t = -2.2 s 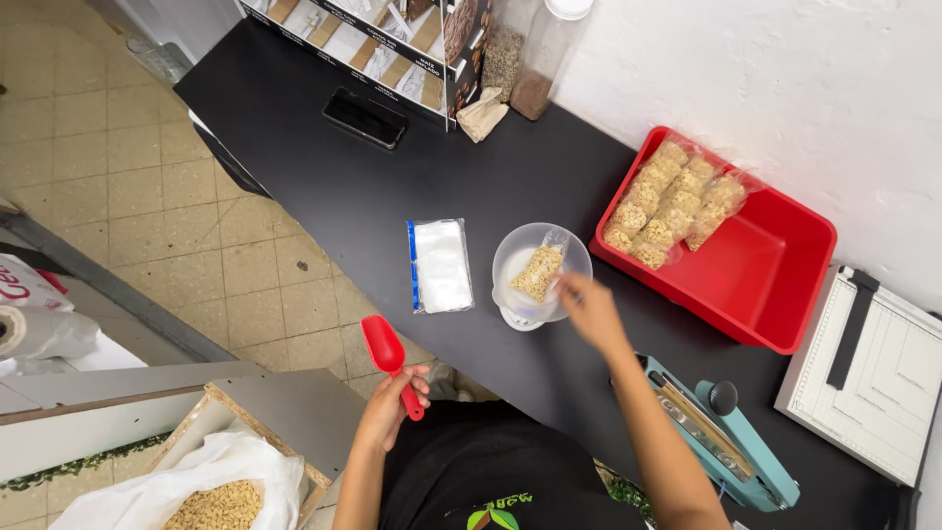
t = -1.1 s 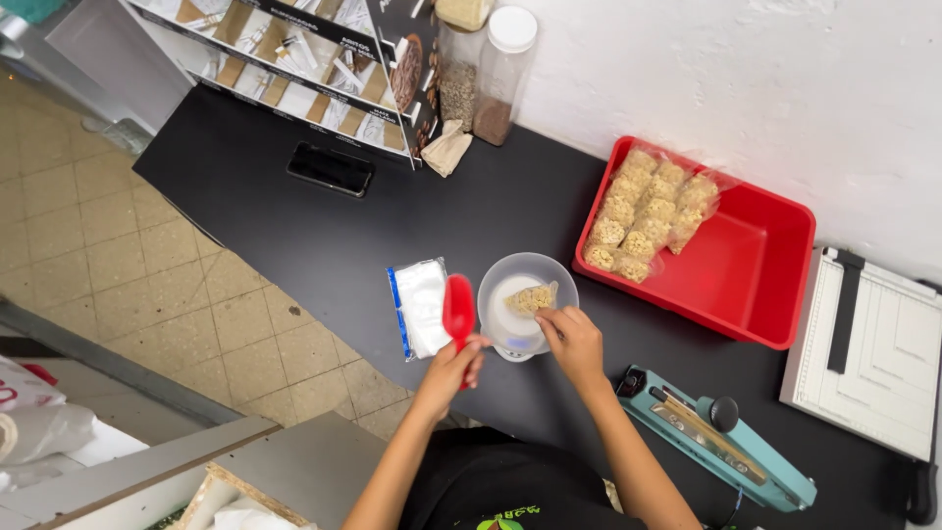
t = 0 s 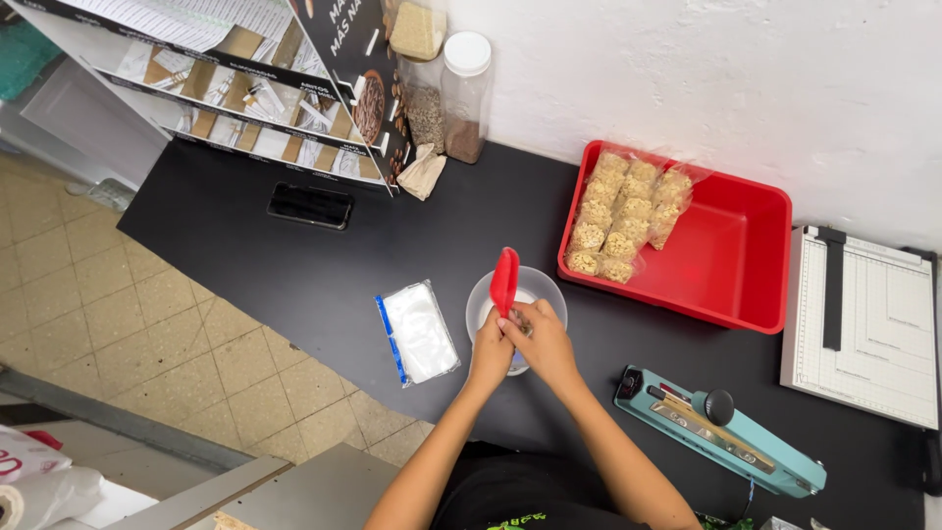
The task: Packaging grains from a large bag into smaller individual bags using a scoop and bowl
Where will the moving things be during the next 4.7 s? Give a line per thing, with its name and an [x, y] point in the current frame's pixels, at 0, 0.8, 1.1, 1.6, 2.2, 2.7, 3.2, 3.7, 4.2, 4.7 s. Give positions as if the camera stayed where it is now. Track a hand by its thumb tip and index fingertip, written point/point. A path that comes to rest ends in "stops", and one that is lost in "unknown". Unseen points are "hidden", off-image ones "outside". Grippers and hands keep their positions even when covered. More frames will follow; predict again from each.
red plastic scoop: [505, 286] [566, 330] [555, 342] [545, 333] [547, 338] [547, 338] [553, 341] [545, 339] [549, 336] [556, 335]
left hand: [515, 320]/[517, 315] [518, 321]/[516, 327] [521, 323]/[519, 329] [517, 351]/[515, 305] [519, 341]/[523, 312] [521, 338]/[527, 314] [515, 337]/[524, 317] [514, 327]/[528, 307] [514, 320]/[530, 304] [521, 329]/[528, 301]
right hand: [500, 322]/[508, 309] [585, 357]/[586, 339] [576, 365]/[571, 349] [560, 351]/[560, 338] [563, 352]/[561, 340] [564, 356]/[564, 341] [569, 363]/[567, 346] [562, 360]/[561, 345] [566, 357]/[563, 343] [574, 360]/[575, 345]

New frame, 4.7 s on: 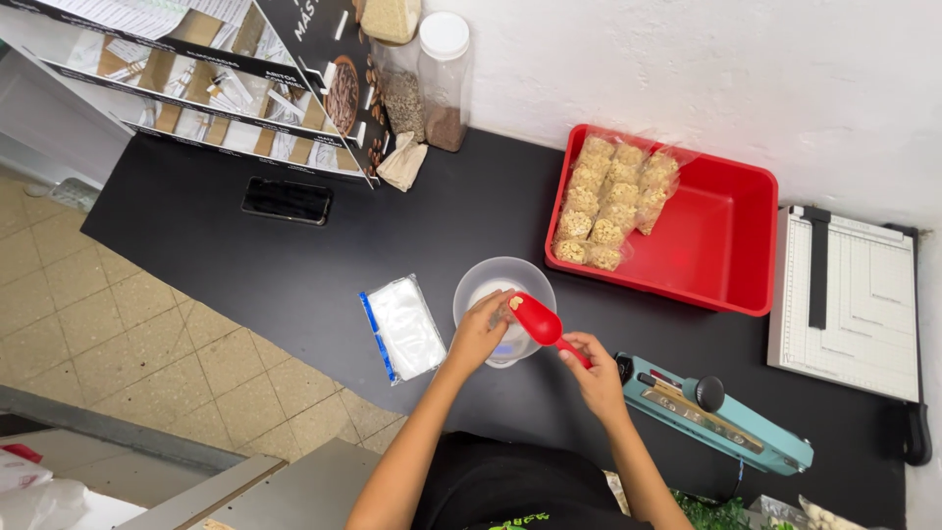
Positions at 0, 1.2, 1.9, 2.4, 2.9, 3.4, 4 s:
red plastic scoop: [543, 325] [719, 349] [731, 343] [721, 349] [667, 329] [470, 366] outside
small clear bag filled with grains: [502, 312] [637, 259] [647, 234] [654, 230] [650, 239] [650, 239] hidden
left hand: [507, 321]/[514, 292] [662, 235]/[665, 236] [643, 211]/[644, 214] [663, 213]/[658, 212] [364, 301]/[418, 283] outside outside
right hand: [562, 351]/[563, 335] [722, 388]/[742, 373] [732, 379]/[751, 369] [720, 386]/[741, 375] [681, 370]/[694, 349] [503, 391]/[499, 365] outside

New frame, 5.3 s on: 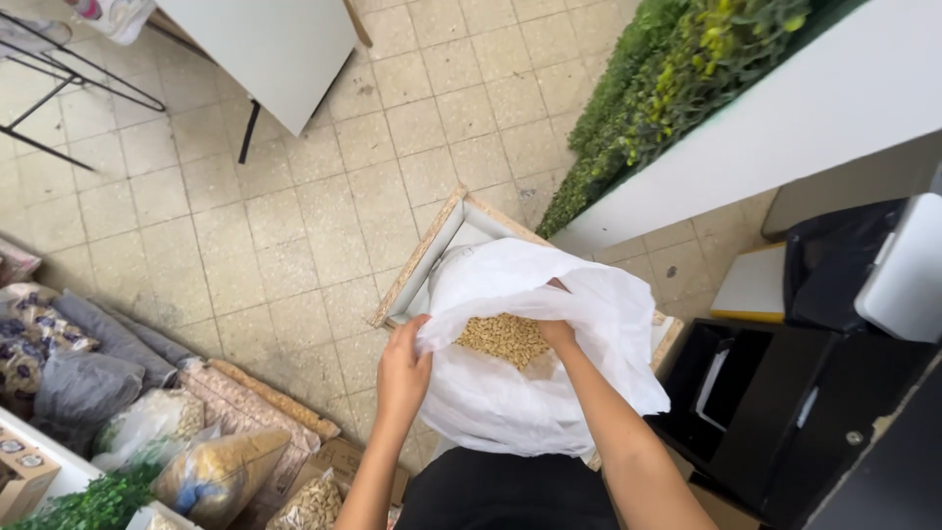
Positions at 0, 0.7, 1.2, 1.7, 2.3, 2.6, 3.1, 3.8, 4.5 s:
red plastic scoop: hidden [481, 333] [492, 326] [488, 351] [497, 358] [513, 336] [511, 343] [537, 331] [562, 321]
left hand: [428, 352]/[429, 319] [426, 351]/[429, 317] [444, 361]/[422, 319] [464, 415]/[438, 391] [490, 449]/[491, 443] [488, 455]/[489, 446] [488, 452]/[490, 450] [487, 447]/[469, 471] [489, 443]/[479, 463]
right hand: [527, 313]/[530, 311] [478, 334]/[477, 319] [471, 348]/[465, 327] [483, 354]/[479, 340] [510, 370]/[510, 367] [530, 348]/[530, 344] [523, 357]/[525, 353] [514, 313]/[505, 297] [554, 340]/[574, 328]

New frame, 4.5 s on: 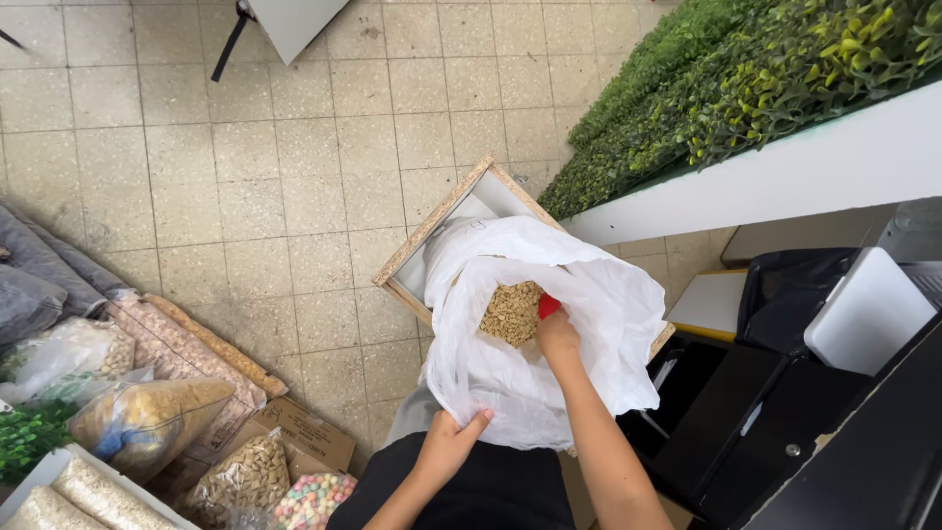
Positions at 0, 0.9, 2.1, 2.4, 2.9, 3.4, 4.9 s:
red plastic scoop: [548, 306] [541, 321] [525, 313] [525, 322] stops
left hand: [490, 413]/[476, 432] [490, 414]/[487, 415] [488, 443]/[465, 436] [533, 479]/[509, 480] [582, 529]/[572, 514] outside outside
right hand: [545, 323]/[564, 314] [550, 334]/[541, 342] [540, 346]/[542, 333] [605, 479]/[596, 468] outside outside outside

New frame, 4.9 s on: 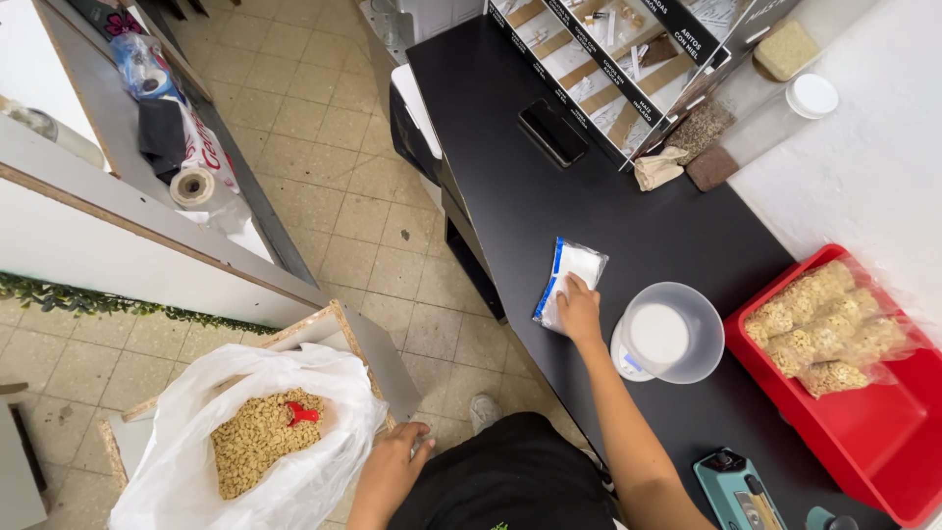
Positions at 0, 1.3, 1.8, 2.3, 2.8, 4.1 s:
small empty clear plastic bag: hidden [362, 431] [328, 473] [305, 501] [244, 516] [228, 504]
left hand: [432, 442]/[428, 432] [332, 459]/[337, 459] [321, 491]/[315, 515] [290, 516]/outside outside [233, 520]/[208, 518]
right hand: [561, 290]/[564, 275] [390, 397]/[384, 392] [355, 428]/[351, 413] [306, 484]/[310, 484] [267, 500]/[255, 493] [236, 491]/[217, 497]

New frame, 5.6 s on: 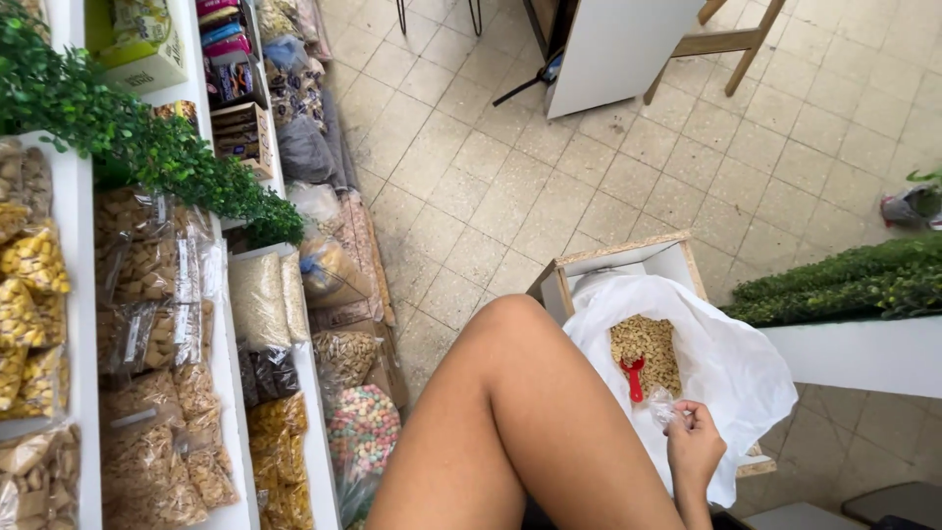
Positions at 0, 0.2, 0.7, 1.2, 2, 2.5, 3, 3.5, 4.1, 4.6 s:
red plastic scoop: [634, 378] [634, 378] [634, 378] [634, 378] [634, 378] [634, 378] [634, 378] [624, 369] [623, 372] [661, 392]
small empty clear plastic bag: [662, 408] [658, 410] [646, 408] [653, 409] [650, 393] [639, 395] [645, 383] [590, 356] [593, 367] [633, 376]
left hand: outside [801, 335]/[807, 304] outside/[809, 464] [659, 429]/[656, 395] [640, 390]/[652, 385] [618, 371]/[636, 370] [626, 384]/[637, 379] [568, 349]/[577, 352] [567, 354]/[582, 355] [624, 356]/[630, 355]
right hand: [677, 420]/[676, 410] [673, 419]/[670, 408] [652, 407]/[651, 400] [652, 403]/[659, 392] [649, 402]/[654, 398] [648, 415]/[655, 397] [640, 394]/[649, 383] [618, 376]/[622, 374] [625, 381]/[617, 378] [677, 429]/[665, 418]

